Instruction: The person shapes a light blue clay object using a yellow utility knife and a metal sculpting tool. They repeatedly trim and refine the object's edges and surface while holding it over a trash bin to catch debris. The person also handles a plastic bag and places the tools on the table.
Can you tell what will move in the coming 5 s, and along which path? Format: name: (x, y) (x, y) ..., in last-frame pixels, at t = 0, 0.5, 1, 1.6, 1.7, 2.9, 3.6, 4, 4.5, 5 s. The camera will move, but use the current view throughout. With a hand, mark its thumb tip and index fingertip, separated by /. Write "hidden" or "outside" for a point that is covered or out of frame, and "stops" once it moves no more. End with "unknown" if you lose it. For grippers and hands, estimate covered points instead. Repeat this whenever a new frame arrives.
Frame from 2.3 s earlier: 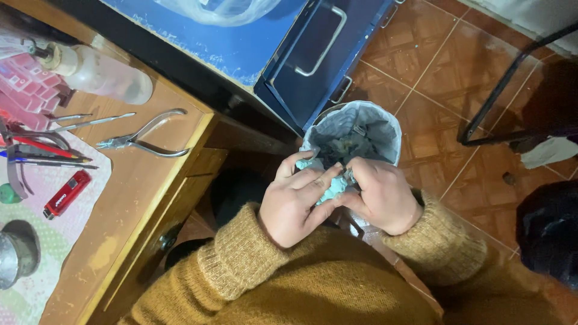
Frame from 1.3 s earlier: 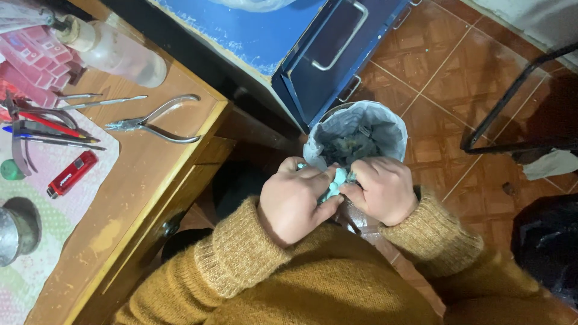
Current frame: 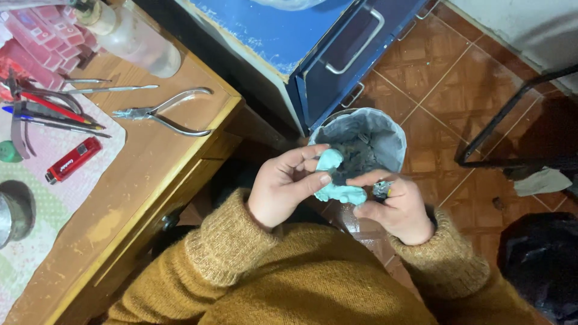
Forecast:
light blue horseshoe-shaped dental cast: (332, 181) (329, 191) (334, 199) (328, 191) (328, 191) (334, 187) (336, 183) (334, 186) (326, 186) (338, 206)
yellow utility knife: (381, 190) (377, 179) (367, 187) (358, 178) (358, 179) (357, 182) (358, 176) (359, 176) (405, 168) (370, 184)
left hand: (323, 179)/(328, 150) (328, 178)/(340, 157) (335, 205)/(348, 179) (334, 197)/(343, 176) (335, 194)/(342, 174) (336, 197)/(338, 170) (337, 187)/(336, 163) (339, 184)/(335, 168) (328, 173)/(339, 161) (332, 186)/(343, 181)
right hand: (356, 208)/(353, 185) (375, 172)/(363, 168) (352, 222)/(360, 191) (344, 204)/(347, 188) (343, 200)/(348, 183) (340, 200)/(358, 183) (343, 187)/(360, 175) (345, 187)/(358, 180) (376, 171)/(380, 162) (347, 198)/(368, 177)

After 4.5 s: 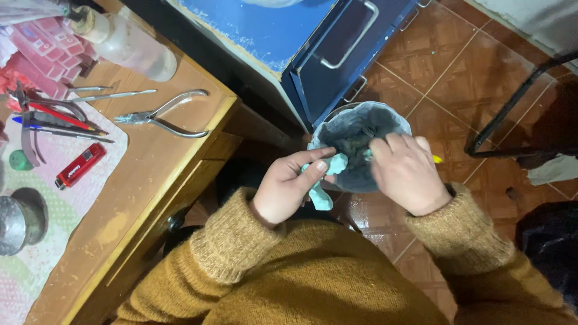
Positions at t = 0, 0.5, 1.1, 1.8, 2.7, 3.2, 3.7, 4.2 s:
light blue horseshoe-shaped dental cast: (322, 179) (334, 198) (339, 204) (332, 177) (336, 186) (331, 193) (328, 172) (347, 187)
yellow utility knife: (402, 157) (366, 174) (356, 181) hidden (350, 192) (363, 188) (378, 185) (392, 181)
left hand: (323, 166)/(334, 154) (327, 178)/(339, 173) (332, 184)/(347, 162) (326, 175)/(330, 141) (334, 177)/(349, 153) (338, 175)/(350, 159) (326, 167)/(334, 141) (330, 190)/(334, 153)
right hand: (373, 161)/(377, 152) (343, 190)/(364, 167) (335, 197)/(345, 169) (353, 178)/(368, 155) (345, 238)/(339, 183) (331, 230)/(336, 192) (329, 210)/(339, 194) (367, 181)/(367, 156)

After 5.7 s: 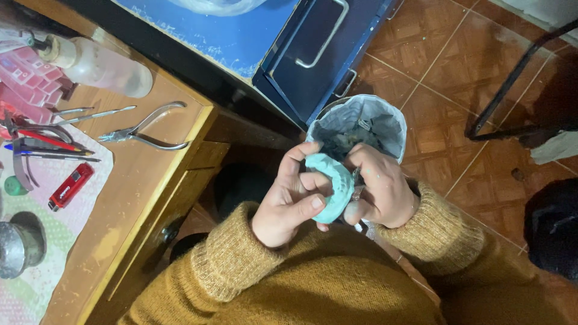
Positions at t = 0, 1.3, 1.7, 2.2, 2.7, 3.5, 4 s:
light blue horseshoe-shaped dental cast: (336, 186) (248, 189) (85, 299) (36, 309) (28, 306) stops
yellow utility knife: (357, 176) hidden (344, 129) (99, 218) (70, 209) (67, 213) (86, 207)
left hand: (320, 199)/(317, 145) (235, 233)/(194, 171) outside/(3, 324) outside outside outside unknown
right hand: (347, 218)/(350, 166) (344, 149)/(336, 131) (334, 125)/(322, 103) (81, 256)/(34, 254) (52, 246)/(13, 242) (50, 227)/(4, 228) (261, 31)/outside

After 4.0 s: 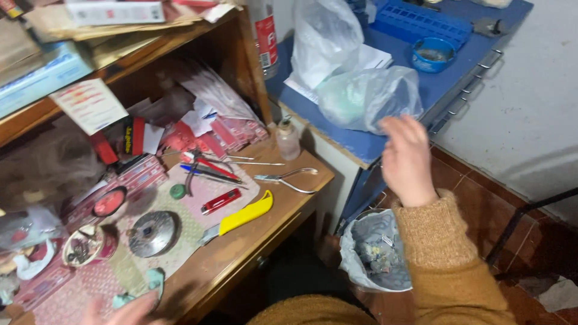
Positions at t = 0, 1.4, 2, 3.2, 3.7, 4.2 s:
light blue rounded dental cast: (341, 99) (409, 127) (447, 202) (417, 244) (422, 249) (422, 245)
clear plastic bag: (370, 99) (381, 97) (391, 130) stops
right hand: (396, 144)/(380, 123) (427, 136)/(418, 123) (471, 222)/(464, 209) (432, 243)/(435, 257) (429, 236)/(434, 240) (429, 238)/(430, 245)

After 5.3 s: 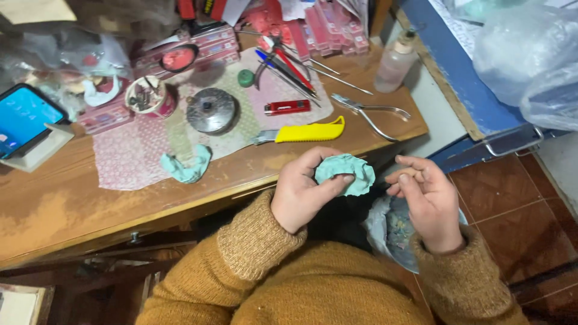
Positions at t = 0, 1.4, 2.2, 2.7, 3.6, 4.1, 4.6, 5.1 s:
light blue rounded dental cast: (345, 173) (438, 191) (475, 216) (459, 224) (446, 239) (446, 245) (436, 245) (451, 236)
steel pliers: (366, 111) (461, 229) (474, 259) (465, 261) (458, 262) (456, 269) (451, 270) (470, 270)
left hand: (349, 182)/(347, 162) (443, 194)/(449, 184) (479, 216)/(474, 207) (463, 224)/(461, 218) (450, 244)/(453, 238) (451, 250)/(455, 246) (430, 247)/(442, 236) (452, 239)/(459, 230)
right hand: (404, 178)/(399, 161) (449, 258)/(450, 225) (466, 280)/(463, 247) (460, 281)/(455, 260) (461, 290)/(454, 268) (457, 298)/(454, 258) (463, 303)/(450, 272) (467, 304)/(471, 251)

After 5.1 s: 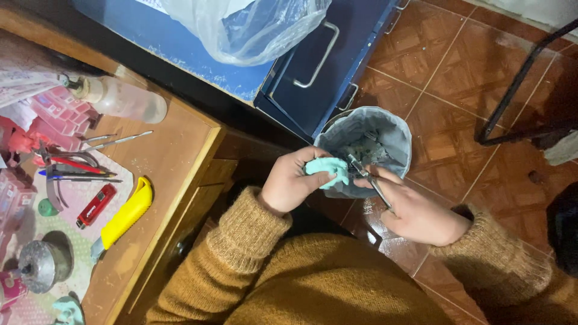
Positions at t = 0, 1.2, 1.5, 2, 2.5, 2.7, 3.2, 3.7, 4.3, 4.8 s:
light blue rounded dental cast: (329, 171) (314, 172) (314, 164) (319, 171) (320, 178) (318, 180) (320, 193) (304, 172) (312, 177) (312, 180)
steel pliers: (370, 181) (353, 184) (354, 186) (354, 187) (351, 185) (354, 187) (353, 191) (346, 190) (348, 181) (348, 186)
left hand: (330, 173)/(332, 159) (319, 179)/(319, 162) (315, 164)/(319, 159) (320, 170)/(320, 166) (321, 177)/(324, 169) (318, 178)/(323, 173) (322, 190)/(327, 183) (310, 170)/(313, 171) (315, 172)/(322, 164) (314, 175)/(320, 163)
right hand: (387, 212)/(357, 166) (371, 209)/(352, 193) (369, 215)/(338, 180) (365, 214)/(337, 186) (364, 213)/(340, 191) (368, 213)/(352, 201) (372, 212)/(351, 200) (370, 214)/(339, 182) (364, 206)/(335, 176) (362, 212)/(332, 186)

